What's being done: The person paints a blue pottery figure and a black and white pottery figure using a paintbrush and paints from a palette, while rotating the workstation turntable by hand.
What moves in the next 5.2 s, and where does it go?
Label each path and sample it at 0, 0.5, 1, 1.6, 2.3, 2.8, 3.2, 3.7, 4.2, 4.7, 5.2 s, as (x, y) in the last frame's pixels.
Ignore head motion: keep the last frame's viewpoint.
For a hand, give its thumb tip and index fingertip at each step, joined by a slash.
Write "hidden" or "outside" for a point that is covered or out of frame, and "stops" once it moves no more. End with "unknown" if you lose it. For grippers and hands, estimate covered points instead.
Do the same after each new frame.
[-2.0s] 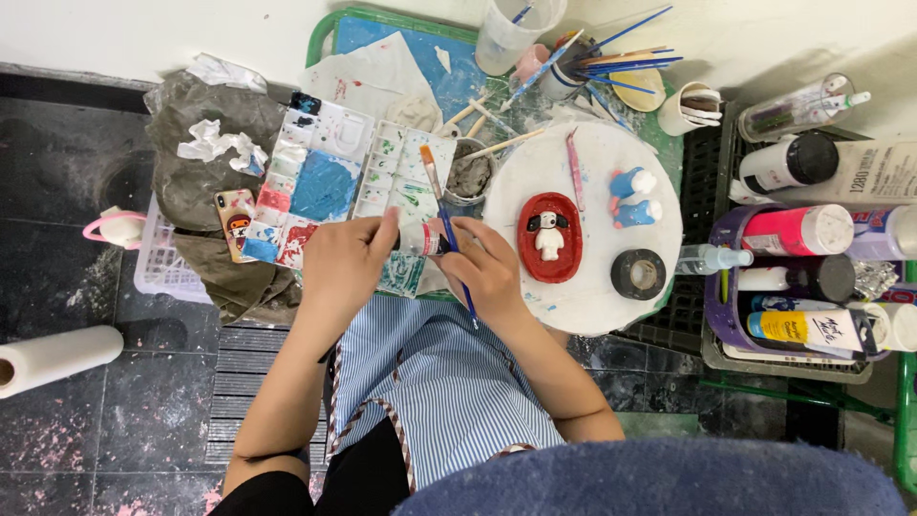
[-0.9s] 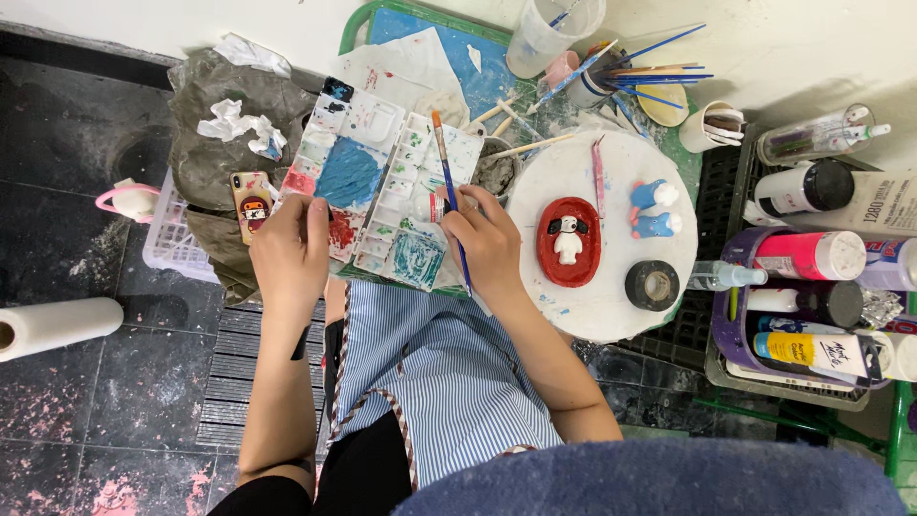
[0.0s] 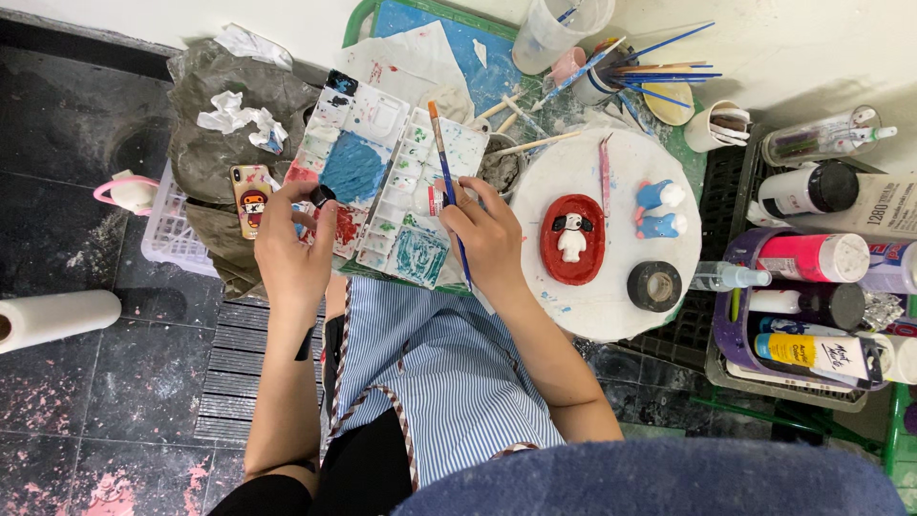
blue-handled flat paintbrush: (450, 193) (453, 193) (452, 195) (462, 194) (632, 275) (650, 294) (642, 295) (635, 292) (619, 275) (619, 309) (615, 314)
small clear bottle with black and red label: (438, 201) (437, 201) (432, 205) (434, 208) (597, 259) (615, 288) (608, 286) (600, 284) (585, 278) (564, 242) (559, 238)
small black bottle cap: (321, 196) (325, 196) (331, 200) (351, 198) (438, 96) (427, 71) (500, 139) (503, 191) (506, 247) hidden hidden
left hand: (331, 205)/(310, 186) (333, 207)/(308, 187) (332, 201)/(326, 193) (352, 198)/(344, 189) (443, 107)/(437, 62) (421, 78)/(418, 46) (493, 151)/(502, 121) (479, 255)/(486, 246) (595, 297)/(592, 255) (571, 264)/(553, 226) (573, 254)/(550, 222)
right hand: (447, 210)/(455, 220) (444, 211)/(459, 224) (429, 224)/(455, 222) (440, 222)/(460, 220) (602, 277)/(620, 281) (613, 300)/(631, 310) (606, 300)/(624, 310) (607, 301)/(619, 308) (601, 290)/(602, 286) (628, 327)/(621, 316) (626, 331)/(617, 322)

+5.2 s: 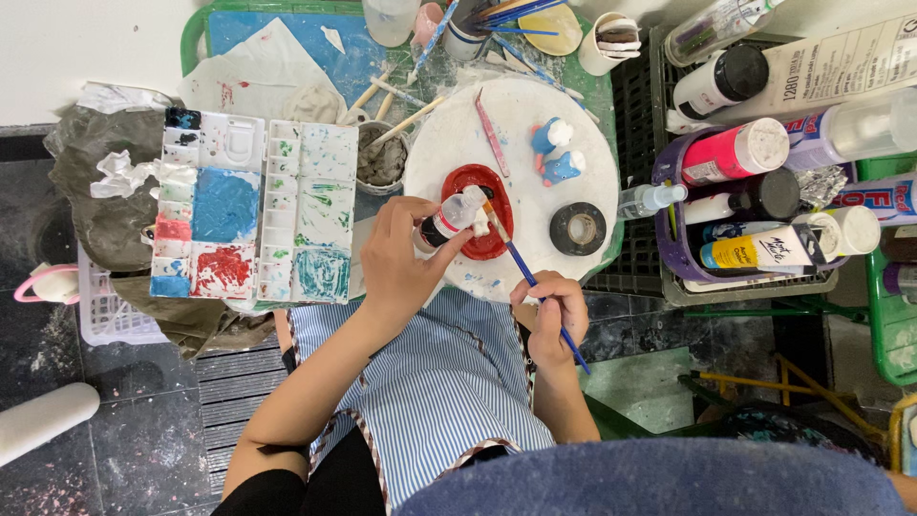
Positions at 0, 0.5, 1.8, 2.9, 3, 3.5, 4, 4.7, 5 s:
blue-handled flat paintbrush: (533, 282) (553, 278) (554, 270) (448, 260) (446, 262) (495, 230) (489, 222) (491, 231) (489, 231)
small clear bottle with black and red label: (446, 224) (422, 222) (410, 253) (386, 261) (385, 258) (408, 258) (424, 256) (449, 256) (450, 256)
small black bottle cap: hidden hidden hidden (420, 271) (423, 269) (454, 244) (452, 239) (473, 234) (471, 244)
left hand: (468, 235)/(429, 210) (441, 237)/(406, 213) (399, 266)/(393, 236) (420, 272)/(408, 233) (420, 271)/(409, 231) (430, 277)/(401, 237) (447, 272)/(418, 236) (454, 277)/(442, 239) (452, 269)/(449, 230)
right hand: (548, 297)/(537, 289) (567, 287)/(568, 279) (560, 266)/(549, 266) (418, 285)/(443, 278) (419, 285)/(443, 281) (467, 252)/(492, 248) (452, 245)/(484, 241) (475, 234)/(490, 237) (473, 245)/(486, 247)

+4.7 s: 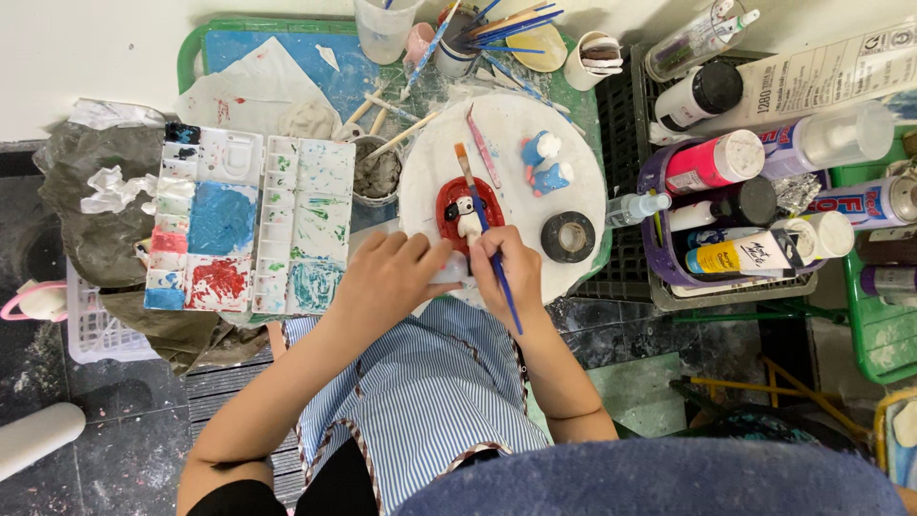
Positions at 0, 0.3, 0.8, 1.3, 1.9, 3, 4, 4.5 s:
blue-handled flat paintbrush: (489, 239) (487, 239) (486, 240) (526, 245) (490, 250) (336, 273) (542, 269) (558, 254)
small clear bottle with black and red label: (449, 264) (450, 264) (442, 256) (320, 66) (361, 80) stops
small black bottle cap: (471, 242) (470, 252) (467, 259) (319, 45) (360, 58) stops
left hand: (454, 285)/(442, 248) (452, 276)/(449, 238) (435, 249)/(456, 235) (346, 77)/(324, 47) (372, 74)/(343, 37) (208, 292)/(161, 275) (439, 300)/(428, 270) (436, 298)/(429, 268)
right hand: (473, 242)/(487, 245) (472, 253)/(484, 254) (475, 253)/(485, 258) (535, 275)/(532, 250) (493, 261)/(487, 247) (337, 275)/(334, 267) (548, 264)/(537, 255) (568, 246)/(554, 242)

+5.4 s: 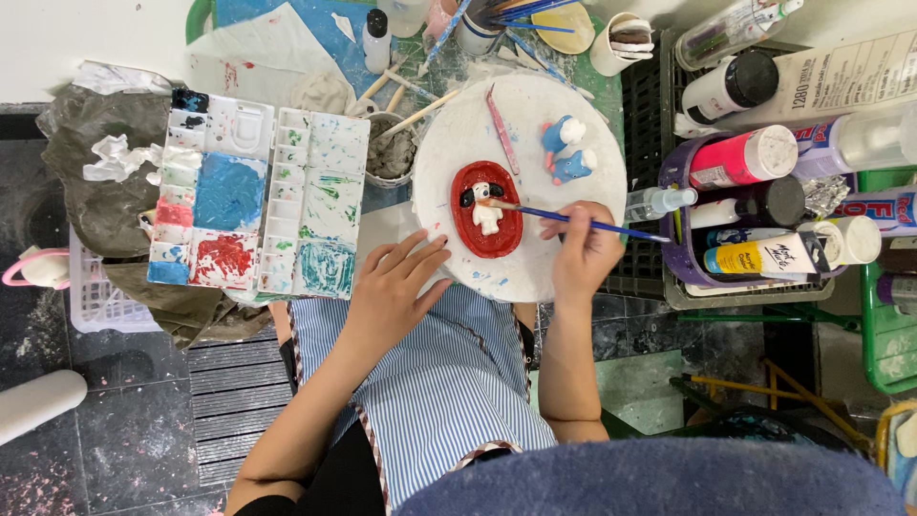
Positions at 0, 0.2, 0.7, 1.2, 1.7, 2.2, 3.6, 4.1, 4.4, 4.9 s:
blue-handled flat paintbrush: (570, 218) (573, 220) (573, 245) (576, 251) (574, 252) (578, 220) (559, 144) (561, 129) (557, 144) (367, 254)
left hand: (447, 282)/(443, 253) (446, 282)/(443, 252) (445, 280)/(441, 252) (445, 280)/(442, 252) (444, 280)/(440, 251) (444, 280)/(440, 251) (443, 281)/(440, 255) (443, 282)/(440, 256) (441, 288)/(438, 258) (183, 264)/(174, 259)
right hand: (581, 207)/(567, 212) (588, 209)/(571, 214) (580, 243)/(568, 232) (577, 245)/(564, 239) (570, 244)/(560, 239) (581, 209)/(571, 211) (564, 124)/(546, 142) (561, 109)/(545, 136) (554, 127)/(536, 147) (358, 259)/(356, 250)

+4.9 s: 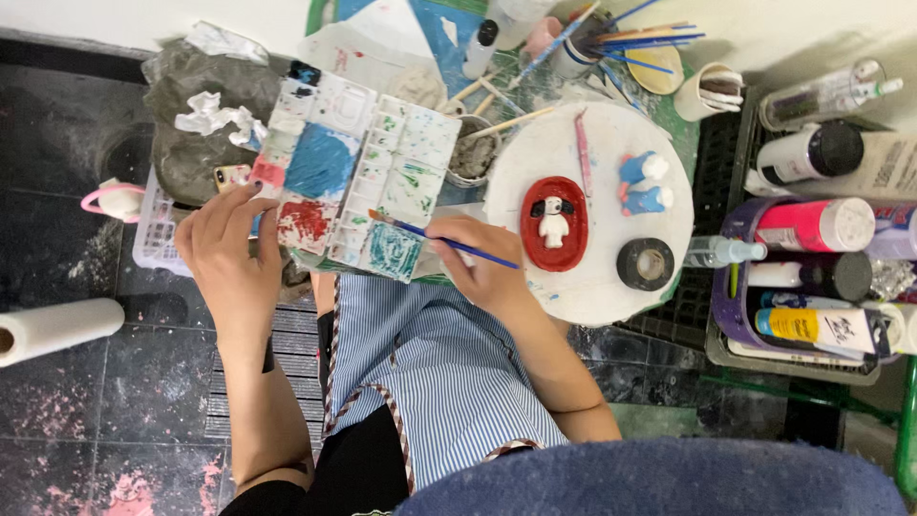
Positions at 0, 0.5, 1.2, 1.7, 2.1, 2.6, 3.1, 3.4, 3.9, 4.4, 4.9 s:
blue-handled flat paintbrush: (444, 239) (441, 227) (633, 260) (654, 204) (660, 187) (651, 252) (649, 245) (650, 241) (607, 270) (611, 267) (614, 296)
left hand: (275, 215)/(269, 208) (295, 223)/(281, 207) (486, 265)/(486, 238) (498, 271)/(499, 240) stops
right hand: (435, 242)/(436, 233) (438, 230)/(434, 220) (644, 258)/(640, 252) (666, 194)/(651, 197) (677, 173)/(656, 182) (674, 248)/(663, 250) (658, 233)/(650, 236) (661, 228)/(651, 234) (599, 254)/(600, 256) (588, 250)/(594, 249) (607, 287)/(604, 277)

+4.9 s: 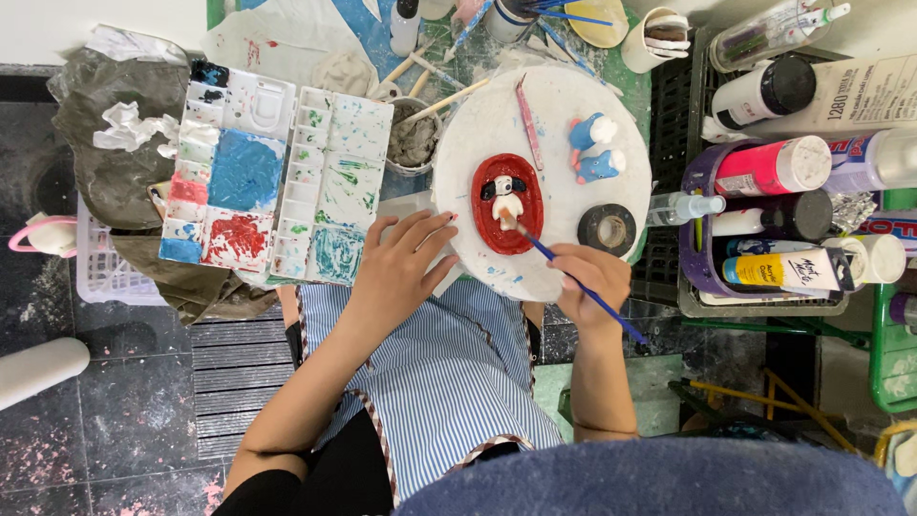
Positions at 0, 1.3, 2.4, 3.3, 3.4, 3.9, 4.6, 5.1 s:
blue-handled flat paintbrush: (572, 275) (594, 264) (598, 253) (571, 210) (573, 213) (570, 226) (348, 248) (619, 262)
left hand: (452, 260)/(449, 230) (450, 258)/(448, 226) (449, 257)/(448, 226) (448, 258)/(448, 225) (449, 258)/(450, 225) (447, 258)/(446, 223) (207, 238)/(171, 223) (404, 264)/(401, 238)
right hand: (562, 268)/(560, 256) (593, 260)/(579, 248) (589, 240)/(571, 235) (549, 197)/(553, 203) (549, 198)/(555, 204) (543, 206)/(548, 214) (340, 252)/(334, 239) (622, 254)/(622, 250)

